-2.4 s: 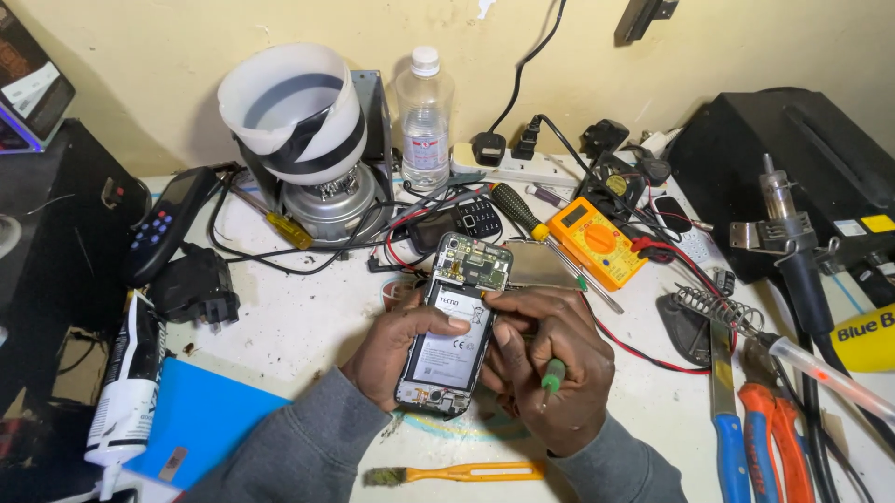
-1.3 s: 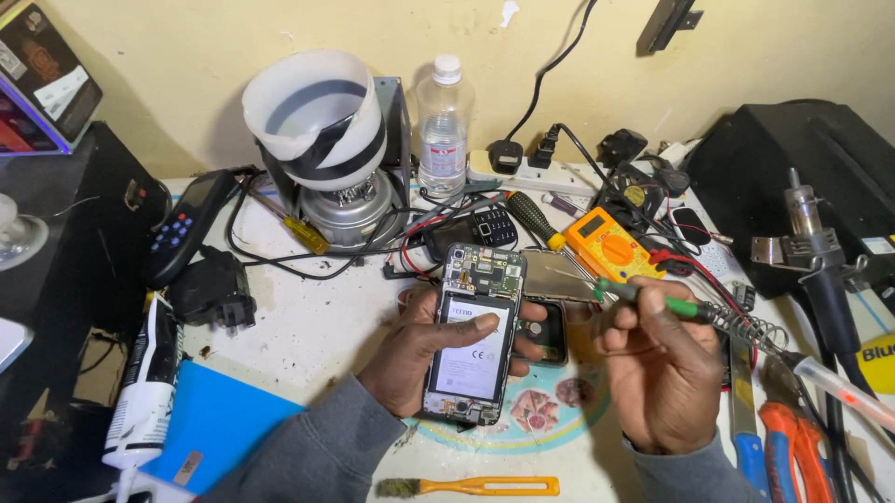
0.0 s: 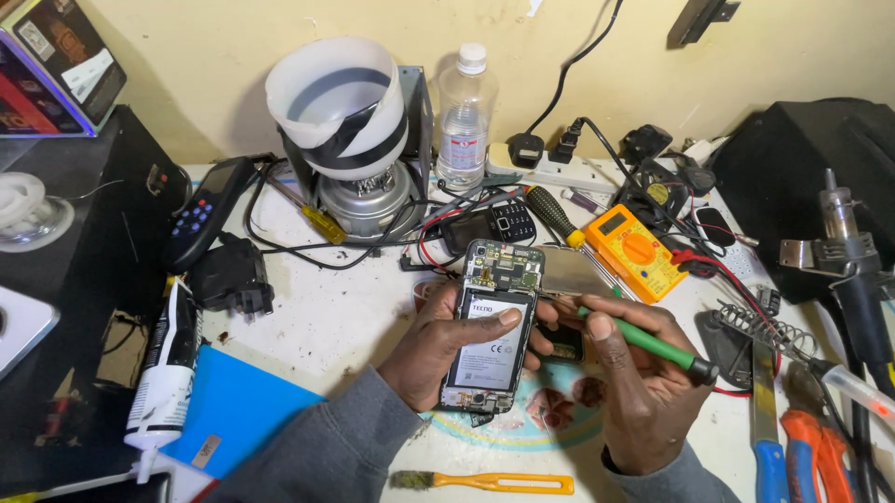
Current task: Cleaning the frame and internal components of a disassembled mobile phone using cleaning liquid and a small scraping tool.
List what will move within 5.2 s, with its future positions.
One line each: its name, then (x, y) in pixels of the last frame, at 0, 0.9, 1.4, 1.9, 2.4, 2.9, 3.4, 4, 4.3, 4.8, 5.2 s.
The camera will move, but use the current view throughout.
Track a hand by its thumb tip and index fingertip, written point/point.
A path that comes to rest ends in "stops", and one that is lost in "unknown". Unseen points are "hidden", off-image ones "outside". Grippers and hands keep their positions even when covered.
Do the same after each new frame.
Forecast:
disassembled smartphone: (491, 328) (491, 327) (492, 325) (496, 334) (502, 344) (487, 328) (484, 324) (473, 319) (474, 318) (467, 314) (447, 300)
green precision screwdriver: (636, 337) (638, 337) (635, 333) (623, 318) (658, 307) (670, 308) (643, 302) (631, 307) (639, 309) (676, 310) (635, 310)
phone circuit board: (505, 267) (502, 266) (503, 266) (513, 277) (525, 296) (553, 297) (538, 305) (523, 293) (527, 295) (517, 282) (490, 263)
left hand: (519, 319)/(547, 310) (517, 317)/(543, 305) (519, 319)/(540, 298) (521, 323)/(540, 300) (536, 332)/(553, 322) (531, 336)/(526, 297) (530, 331)/(530, 286) (520, 307)/(512, 264) (519, 306)/(515, 263) (511, 299)/(504, 258) (493, 281)/(478, 253)
right hand: (599, 320)/(595, 303) (607, 319)/(600, 302) (597, 319)/(594, 299) (615, 306)/(586, 297) (579, 314)/(606, 330) (590, 318)/(639, 333) (573, 319)/(611, 333) (546, 336)/(601, 339) (549, 334)/(606, 346) (582, 309)/(635, 336) (568, 307)/(614, 344)

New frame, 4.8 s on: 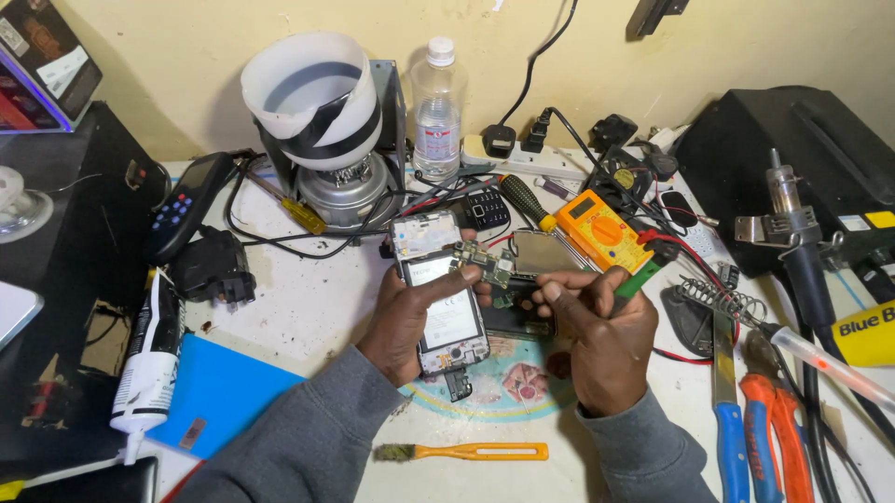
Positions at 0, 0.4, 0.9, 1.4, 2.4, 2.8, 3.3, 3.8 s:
disassembled smartphone: (439, 293) (420, 280) (446, 298) (455, 305) (490, 289) (502, 292) (487, 293) (502, 296)
green precision screwdriver: (632, 282) (597, 284) (633, 287) (588, 294) (592, 303) (596, 305) (583, 307) (601, 301)
phone circuit board: (485, 261) (459, 244) (535, 270) hidden hidden hidden hidden hidden
left hand: (479, 277)/(474, 241) (461, 260)/(448, 236) (484, 297)/(485, 255) (483, 317)/(499, 278) (498, 292)/(480, 296) (505, 306)/(515, 289) (494, 293)/(493, 262) (463, 283)/(480, 268)
right hand: (548, 286)/(596, 308) (536, 286)/(578, 317) (558, 278)/(601, 313) (536, 291)/(541, 302) (511, 316)/(565, 339) (513, 316)/(561, 338) (507, 316)/(558, 342) (528, 310)/(571, 336)

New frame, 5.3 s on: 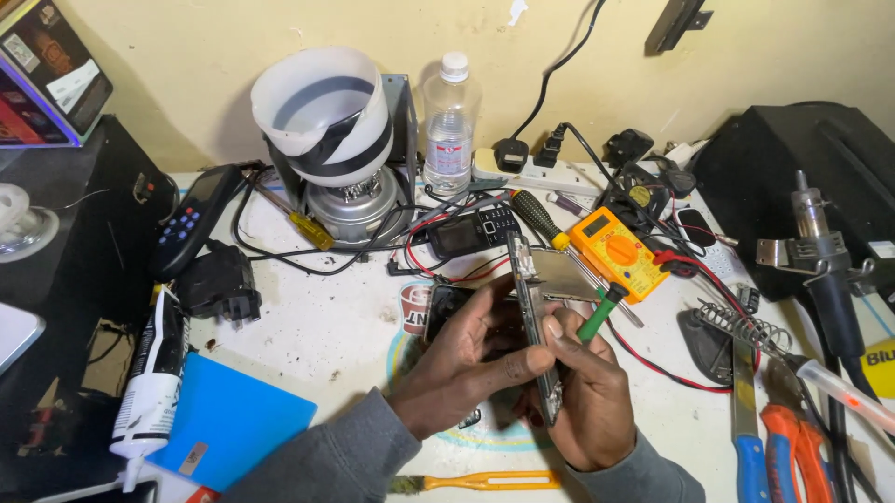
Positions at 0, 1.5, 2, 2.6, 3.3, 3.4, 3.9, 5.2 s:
green precision screwdriver: (598, 316) (635, 323) (635, 327) stops
left hand: (543, 353)/(545, 279) (541, 351)/(514, 253) stops
right hand: (550, 322)/(556, 337) (577, 320)/(585, 315) stops

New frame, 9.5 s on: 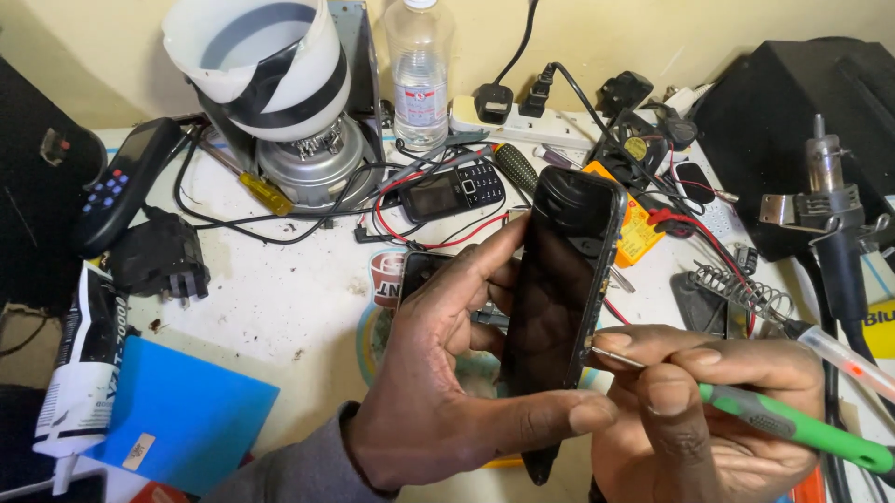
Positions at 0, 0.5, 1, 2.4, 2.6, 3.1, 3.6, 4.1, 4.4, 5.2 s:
disassembled smartphone: (559, 314) (560, 318) (552, 315) (489, 303) stops
green precision screwdriver: (762, 414) (750, 403) (746, 397) (636, 356) (639, 357) (633, 357) (635, 352) (633, 355) (633, 357) (621, 341)
left hand: (584, 406)/(524, 215) (585, 405)/(534, 219) (581, 395)/(529, 217) (517, 330)/(497, 233) (517, 330)/(499, 232) (517, 331)/(486, 227) (521, 334)/(499, 231) (521, 334)/(495, 232) (518, 331)/(489, 231) (516, 327)/(497, 233)
right hand: (666, 374)/(704, 369) (658, 369)/(691, 361) (640, 361)/(679, 358) (545, 308)/(570, 308) (546, 306)/(571, 307) (544, 306)/(569, 309) (549, 303)/(572, 306) (547, 304)/(573, 309) (544, 306)/(568, 308) (543, 308)/(566, 307)

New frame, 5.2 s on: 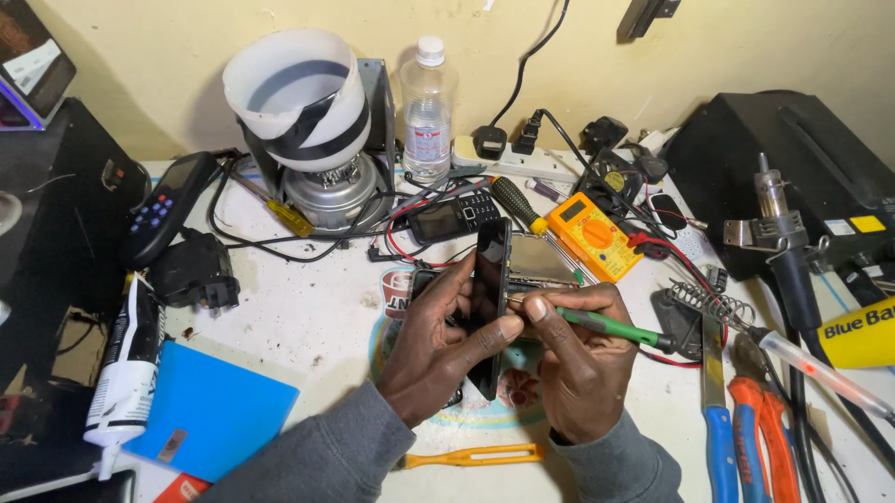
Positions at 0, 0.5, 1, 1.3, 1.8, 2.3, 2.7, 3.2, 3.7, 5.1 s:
disassembled smartphone: (489, 305) (491, 298) (479, 287) (411, 267) (409, 266) (418, 271) (423, 276) (430, 274) (434, 278) (461, 291)
green precision screwdriver: (598, 323) (593, 324) (606, 317) (602, 305) (627, 289) (675, 271) (575, 286) (554, 297) (554, 297) hidden
left hand: (515, 319)/(497, 246) (498, 306)/(491, 243) (477, 292)/(490, 245) (406, 247)/(429, 238) (404, 248)/(431, 240) (412, 259)/(439, 252) (418, 261)/(441, 246) (425, 264)/(442, 231) (435, 268)/(443, 224) (465, 294)/(465, 231)
right hand: (537, 307)/(556, 306) (533, 310)/(550, 308) (554, 303)/(562, 302) (545, 296)/(554, 289) (590, 277)/(579, 282) (625, 266)/(632, 252) (570, 294)/(581, 286) (534, 401)/(530, 400) (512, 415)/(523, 415) (496, 293)/(495, 285)

